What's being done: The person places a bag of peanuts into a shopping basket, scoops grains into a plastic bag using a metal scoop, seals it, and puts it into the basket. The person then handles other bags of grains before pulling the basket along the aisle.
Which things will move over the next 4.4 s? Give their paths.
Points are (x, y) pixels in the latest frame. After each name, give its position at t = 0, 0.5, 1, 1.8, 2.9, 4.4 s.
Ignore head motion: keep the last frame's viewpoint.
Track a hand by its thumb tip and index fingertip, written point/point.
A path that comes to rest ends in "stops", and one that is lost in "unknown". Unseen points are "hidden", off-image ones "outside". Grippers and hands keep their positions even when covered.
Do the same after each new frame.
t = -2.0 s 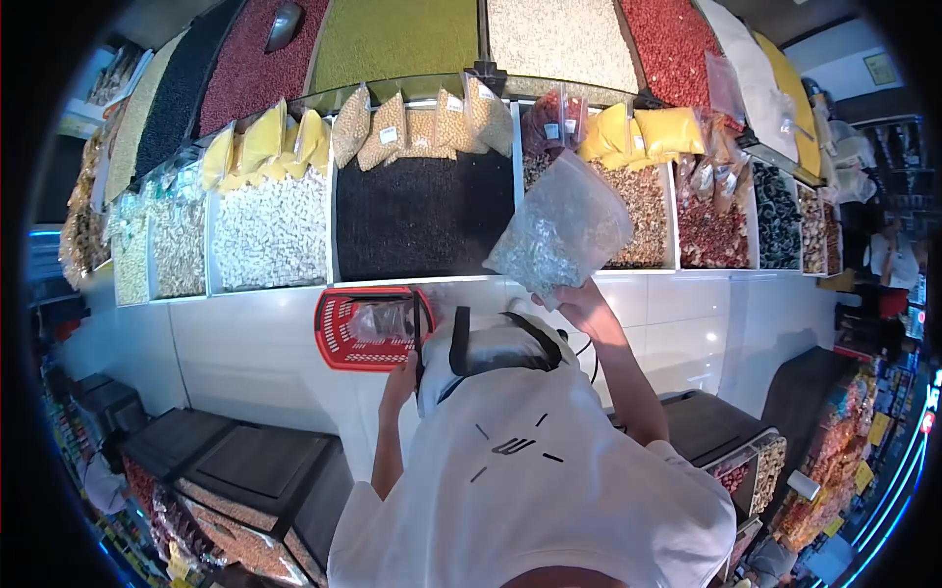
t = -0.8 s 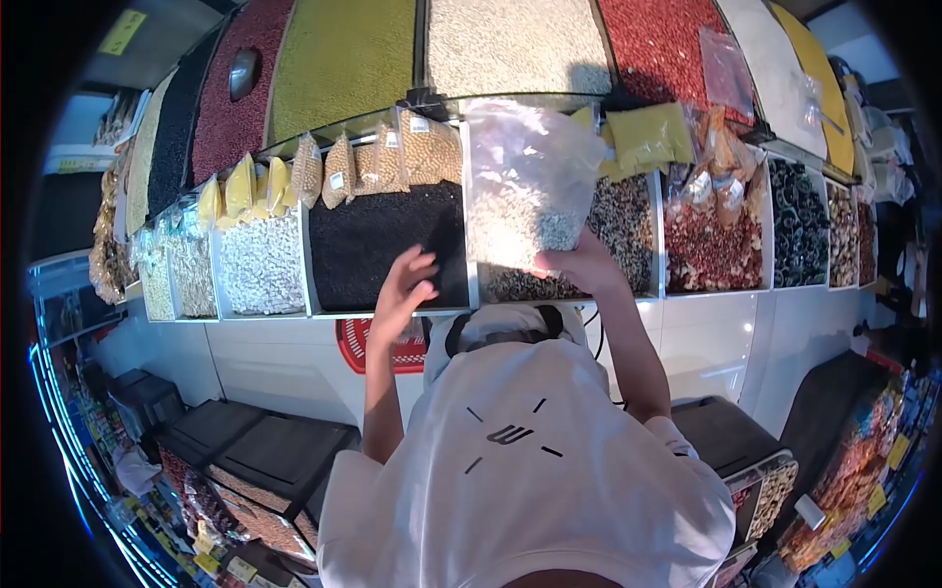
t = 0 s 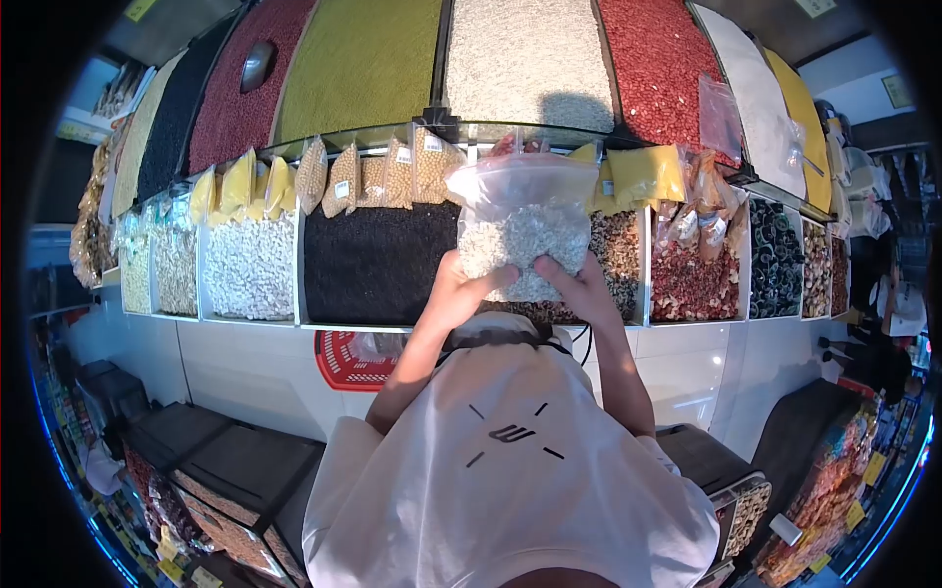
clear zip bag of white grains: (523, 229) (557, 199) (543, 241) (524, 254) (545, 254) (512, 190)
left hand: (510, 268)/(513, 252) (523, 284)/(527, 244) (535, 261)/(528, 213) (516, 248)/(516, 245) (541, 251)/(539, 255) (522, 201)/(524, 182)
right hand: (537, 260)/(530, 242) (549, 249)/(550, 214) (550, 272)/(552, 233) (546, 248)/(541, 244) (561, 263)/(559, 272) (558, 209)/(569, 173)

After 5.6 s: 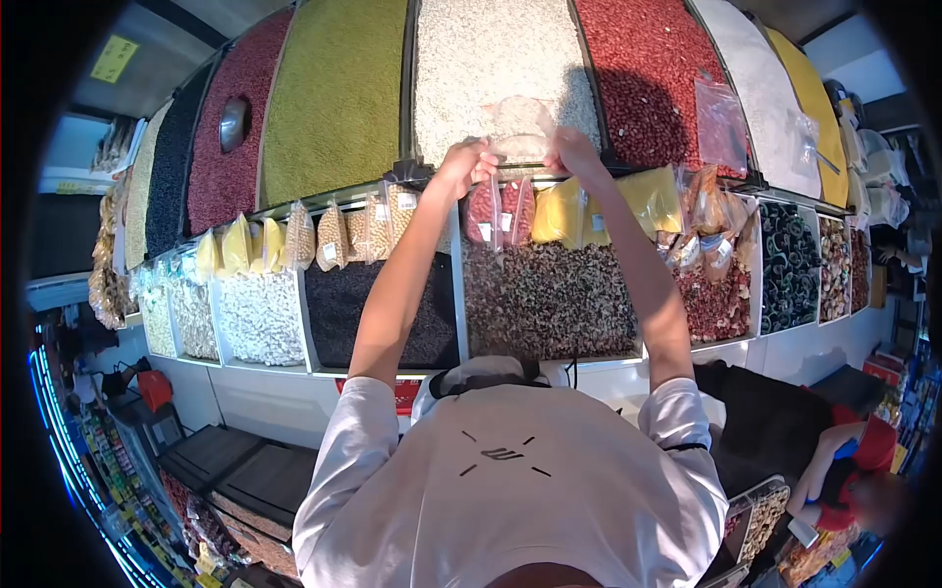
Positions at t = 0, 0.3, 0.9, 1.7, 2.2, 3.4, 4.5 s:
clear zip bag of white grains: (520, 132) (521, 113) (521, 76) (457, 111) stops
red shopping basket with black handle: (403, 394) (403, 394) (403, 394) (362, 401) (376, 416) (304, 454) (256, 405)
left hand: (483, 143)/(490, 144) (476, 87)/(482, 86) (472, 90)/(486, 89) (417, 402)/(407, 395) (455, 426)/(440, 422) (409, 445)/(408, 444) (343, 429)/(345, 424)
right hand: (551, 139)/(547, 138) (564, 83)/(558, 77) (565, 82)/(557, 61) (527, 239)/(528, 230) (502, 347)/(496, 339) (393, 431)/(394, 425) (323, 404)/(318, 399)

